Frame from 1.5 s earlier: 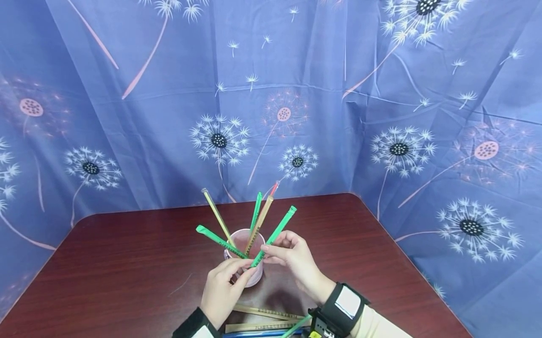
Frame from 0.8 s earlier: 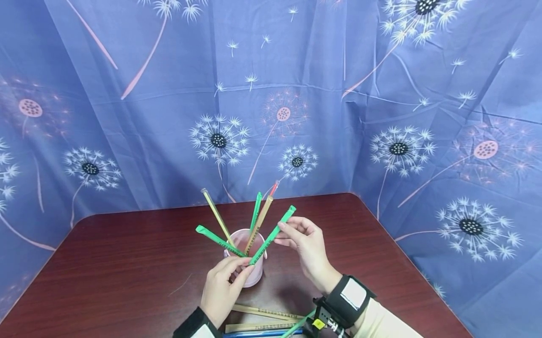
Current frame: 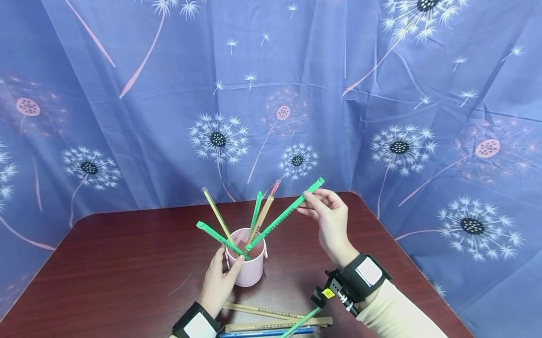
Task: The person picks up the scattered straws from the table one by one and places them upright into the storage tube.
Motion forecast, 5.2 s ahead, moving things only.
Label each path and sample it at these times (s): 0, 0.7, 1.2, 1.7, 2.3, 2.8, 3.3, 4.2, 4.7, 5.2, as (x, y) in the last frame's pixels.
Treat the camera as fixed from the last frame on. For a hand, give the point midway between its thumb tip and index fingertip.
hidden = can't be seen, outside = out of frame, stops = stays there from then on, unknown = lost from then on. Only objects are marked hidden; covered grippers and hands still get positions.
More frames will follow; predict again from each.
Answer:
green paper-wrapped straw: (284, 216) (271, 228) (268, 230) (261, 240) (257, 233) stops
brown paper-wrapped straw: (271, 314) (271, 314) (271, 314) (271, 314) (271, 314) (271, 314) (271, 312) (251, 262) (246, 259) (208, 232)
left hand: (237, 250) (237, 251) (237, 251) (238, 251) (236, 250) (236, 251) (236, 251) (240, 249) (243, 252) (207, 226)
right hand: (310, 194) (290, 207) (286, 208) (275, 221) (271, 228) (274, 291) (282, 317) (261, 272) (255, 266) (262, 245)

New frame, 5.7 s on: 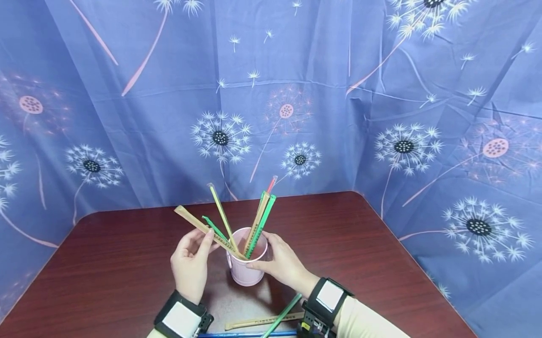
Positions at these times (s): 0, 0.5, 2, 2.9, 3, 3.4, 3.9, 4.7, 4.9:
brown paper-wrapped straw: (213, 235) (226, 245) stops
green straw in clear wrapper: (269, 332) (269, 332) (274, 327) (271, 236) (270, 236) (274, 239) (294, 214) (280, 218) (273, 225)
left hand: (213, 230) (227, 243) (221, 245) (257, 267) (256, 267) (258, 269) (236, 254) (245, 250) (244, 250)
right hand: (257, 247) (257, 247) (261, 335) (275, 232) (282, 226) (290, 221) (318, 192) (300, 196) (292, 202)

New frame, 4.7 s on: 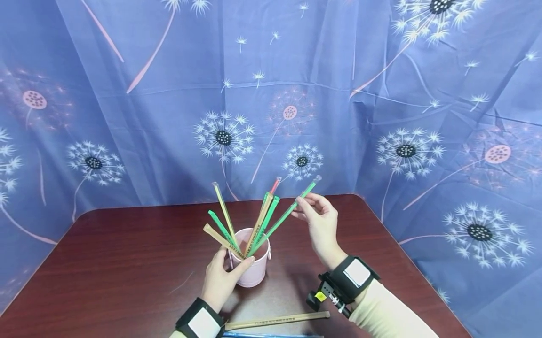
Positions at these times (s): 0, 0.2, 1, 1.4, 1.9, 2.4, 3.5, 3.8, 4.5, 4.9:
green straw in clear wrapper: (283, 219) (275, 225) stops
brown paper-wrapped straw: (278, 319) (278, 319) (278, 319) (278, 320) (280, 319) (284, 320) (287, 240) (286, 242) (288, 242) (302, 216)
left hand: (247, 250) (246, 250) (247, 250) (247, 250) (247, 250) (248, 252) (275, 277) (273, 278) (258, 263) (240, 252)
right hand: (303, 197) (295, 203) (280, 242) (292, 320) (299, 322) (301, 326) (280, 261) (292, 236) (308, 218) (324, 196)

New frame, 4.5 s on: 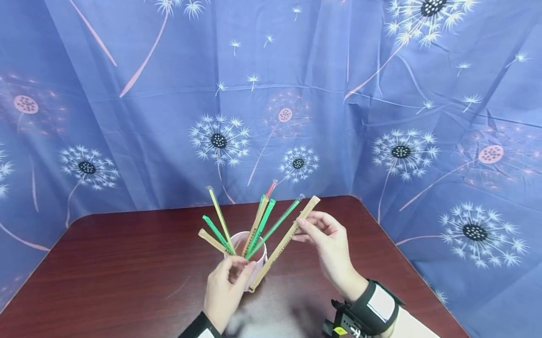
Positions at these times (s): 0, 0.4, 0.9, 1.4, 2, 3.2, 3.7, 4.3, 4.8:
brown paper-wrapped straw: (284, 244) (297, 218) (278, 225) (268, 235) (263, 238) stops
blue straw in clear wrapper: hidden hidden hidden hidden hidden (264, 333) (251, 314) (259, 256) (267, 246)
left hand: (254, 266) (235, 255) (239, 252) (238, 252) (240, 252) (240, 253) (217, 246) (245, 265) (258, 281)
right hand: (303, 219) (319, 198) (297, 206) (284, 220) (273, 238) outside (280, 314) (257, 278) (260, 261)

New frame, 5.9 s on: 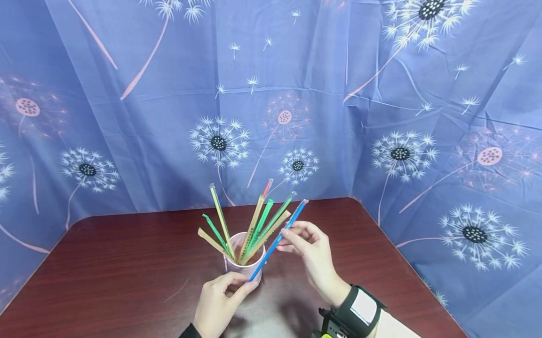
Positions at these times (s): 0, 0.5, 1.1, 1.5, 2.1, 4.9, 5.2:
blue straw in clear wrapper: (272, 249) (287, 227) (298, 215) (289, 219) (272, 237) (269, 242) (269, 242)
left hand: (254, 282) (234, 262) (244, 252) (243, 252) (243, 254) (241, 253) (210, 236)
right hand: (287, 229) (304, 210) (319, 195) (309, 201) (289, 221) outside (269, 322)

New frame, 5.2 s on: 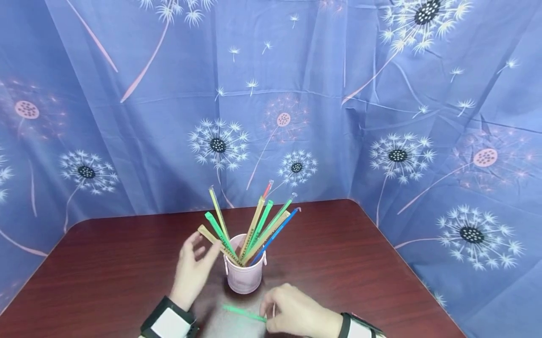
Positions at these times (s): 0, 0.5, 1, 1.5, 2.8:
green paper-wrapped straw: (265, 320) (253, 280) (239, 268) (219, 243) hidden
left hand: (210, 237) (237, 253) (235, 246) (218, 227) unknown
right hand: (269, 324) (254, 280) (252, 286) (255, 278) unknown

